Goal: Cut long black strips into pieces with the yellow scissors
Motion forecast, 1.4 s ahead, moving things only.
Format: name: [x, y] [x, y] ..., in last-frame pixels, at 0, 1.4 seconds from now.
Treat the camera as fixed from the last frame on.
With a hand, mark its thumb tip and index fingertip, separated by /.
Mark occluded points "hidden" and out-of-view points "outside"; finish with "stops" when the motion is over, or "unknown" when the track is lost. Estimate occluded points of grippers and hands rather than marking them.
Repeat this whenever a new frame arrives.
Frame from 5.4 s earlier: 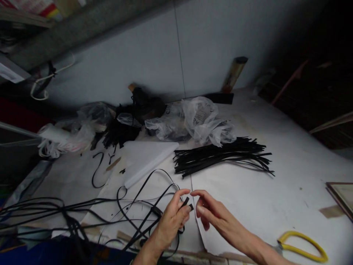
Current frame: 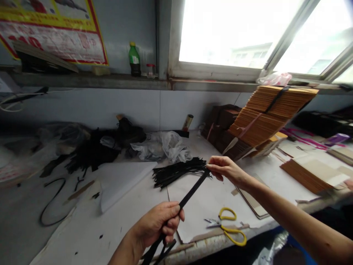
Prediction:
bundle of long black strips: [185, 201] [194, 201]
left hand: [182, 207]/[183, 218] [175, 203]/[169, 213]
right hand: [206, 166]/[210, 170] [226, 190]/[227, 195]

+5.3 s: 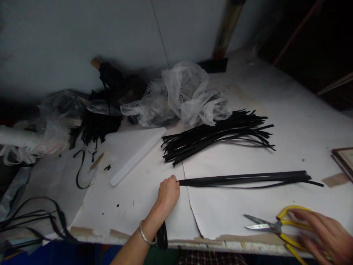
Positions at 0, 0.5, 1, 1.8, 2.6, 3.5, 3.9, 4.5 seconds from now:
yellow-handled scissors: [284, 228] [249, 234] [209, 240] [190, 226] [190, 214] [190, 206] [188, 203] [284, 229]
bundle of long black strips: [212, 181] [206, 182] [201, 183] [199, 187] [199, 178] [188, 176] [160, 215] [189, 214]
left hand: [176, 183]/[178, 185] [178, 186]/[176, 192] [175, 190]/[174, 195] [180, 192]/[178, 197] [183, 184]/[179, 187] [182, 181]/[177, 183] [180, 180]/[176, 183] [208, 197]/[199, 199]

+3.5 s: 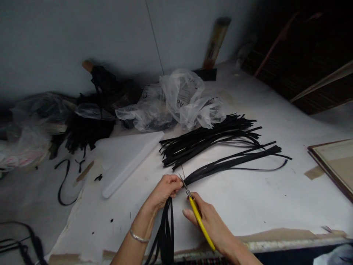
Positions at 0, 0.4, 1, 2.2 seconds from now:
yellow-handled scissors: [196, 211] [194, 207] [284, 222] outside
bundle of long black strips: [190, 180] [165, 224] [195, 219] [204, 253]
left hand: [185, 185]/[179, 188] [183, 184]/[178, 187] [212, 199]/[202, 203] [218, 198]/[212, 199]
right hand: [183, 211]/[188, 205] [182, 204]/[186, 207] [268, 223]/[265, 207] [303, 190]/[290, 181]

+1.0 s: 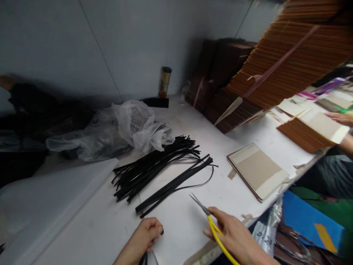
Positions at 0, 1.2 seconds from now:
yellow-handled scissors: [214, 225] [249, 186]
bundle of long black strips: [145, 258] outside
left hand: [163, 225]/[155, 232] [162, 224]/[159, 226]
right hand: [205, 230]/[205, 215] [220, 193]/[216, 186]

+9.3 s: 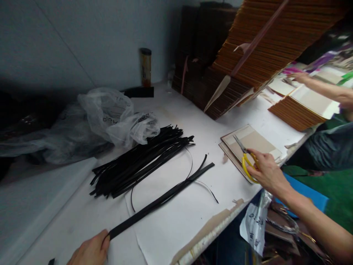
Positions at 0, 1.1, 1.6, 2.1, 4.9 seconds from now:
yellow-handled scissors: [248, 160] outside outside outside outside
bundle of long black strips: [152, 208] [143, 212] [138, 214] [133, 216] [125, 218]
left hand: [104, 237]/[110, 242] [99, 244]/[100, 254] [98, 245]/[98, 256] [98, 245]/[97, 255] [95, 245]/[91, 256]
right hand: [247, 164]/[247, 151] outside outside outside outside

